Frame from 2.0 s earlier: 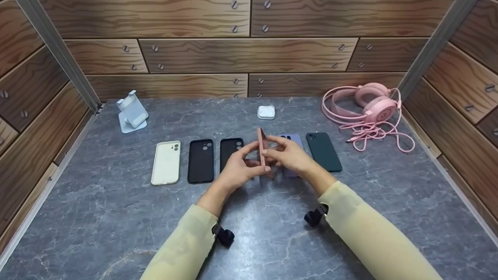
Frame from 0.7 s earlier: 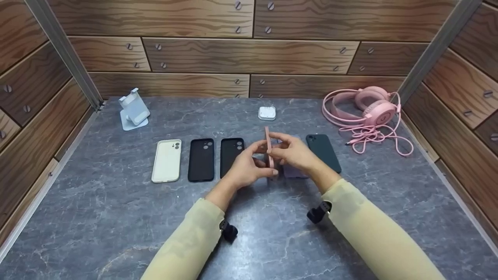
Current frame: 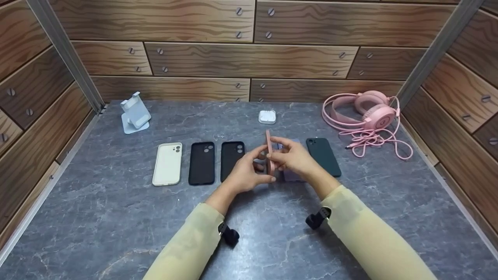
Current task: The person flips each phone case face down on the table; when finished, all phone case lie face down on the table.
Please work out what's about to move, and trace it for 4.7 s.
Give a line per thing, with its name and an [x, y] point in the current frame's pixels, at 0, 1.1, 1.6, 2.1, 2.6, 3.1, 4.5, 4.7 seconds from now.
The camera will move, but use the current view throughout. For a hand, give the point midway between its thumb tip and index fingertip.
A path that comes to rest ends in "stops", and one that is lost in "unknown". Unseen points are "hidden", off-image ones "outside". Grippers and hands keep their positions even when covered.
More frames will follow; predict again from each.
pink phone case: [270, 152] [269, 152] [269, 149] [265, 150] [264, 154] [264, 157] stops
left hand: [279, 164] [277, 165] [274, 160] [266, 154] [264, 155] [266, 158] [266, 163] [265, 162]
right hand: [276, 150] [280, 150] [284, 148] [283, 152] [280, 157] [279, 161] stops

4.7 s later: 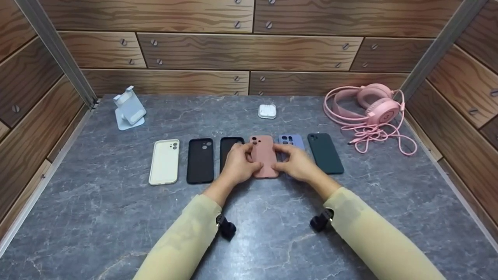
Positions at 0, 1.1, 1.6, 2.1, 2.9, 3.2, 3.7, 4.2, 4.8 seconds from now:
left hand: [266, 159] [239, 150] [234, 156] [235, 161] [235, 161] [235, 162] [234, 160] [236, 160] [239, 153]
right hand: [280, 159] [265, 153] [251, 154] [251, 160] [250, 159] [250, 157] [250, 153] [248, 151] [246, 148]

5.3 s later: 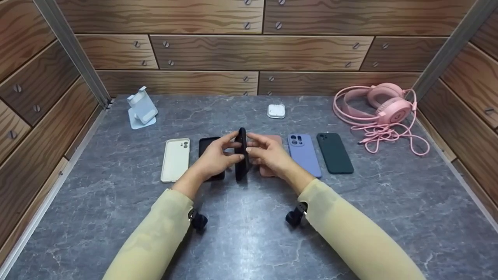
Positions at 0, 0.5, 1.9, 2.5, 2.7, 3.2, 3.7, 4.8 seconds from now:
left hand: [249, 147] [249, 142] [242, 144] [239, 144] [236, 143] [235, 142] [237, 146] [239, 150]

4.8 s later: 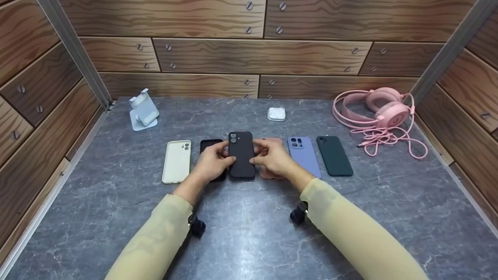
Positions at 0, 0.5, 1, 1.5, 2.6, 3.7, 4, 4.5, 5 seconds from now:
left hand: [240, 153] [241, 155] [241, 157] [241, 158] [212, 155] [213, 159] [212, 159] [210, 157] [214, 152]
right hand: [259, 154] [259, 156] [258, 158] [258, 158] [233, 156] [229, 163] stops

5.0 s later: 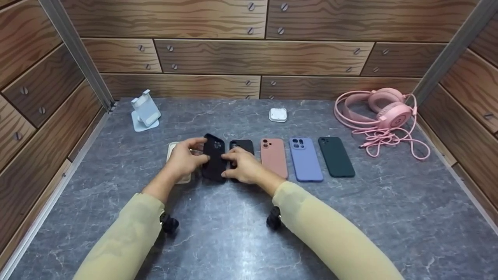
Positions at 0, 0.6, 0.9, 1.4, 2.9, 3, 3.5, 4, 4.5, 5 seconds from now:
black phone case with square camera cutout: [214, 158] [215, 158] [217, 159] [218, 158] [224, 158] [224, 158] [229, 158] [228, 155] [223, 153] [218, 152]
left hand: [216, 153] [218, 150] [220, 151] [223, 152] [232, 156] [232, 156] [236, 159] [235, 155] [228, 152] [218, 149]
right hand: [230, 167] [231, 161] [231, 156] [232, 150] [232, 146] [233, 147] [236, 148] [239, 146] [239, 146] [236, 149]

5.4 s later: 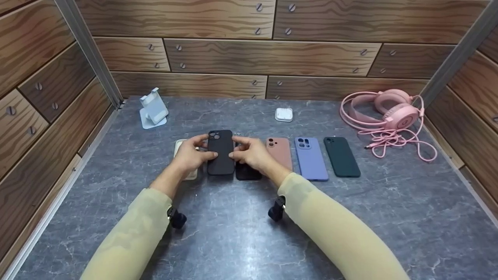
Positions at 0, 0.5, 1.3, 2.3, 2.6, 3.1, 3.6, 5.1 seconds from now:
left hand: [221, 148] [220, 151] [220, 153] [221, 153] [221, 154] [221, 154] [213, 148] [184, 155]
right hand: [238, 150] [237, 152] [237, 154] [237, 155] [236, 157] [236, 157] [236, 157] [206, 154]

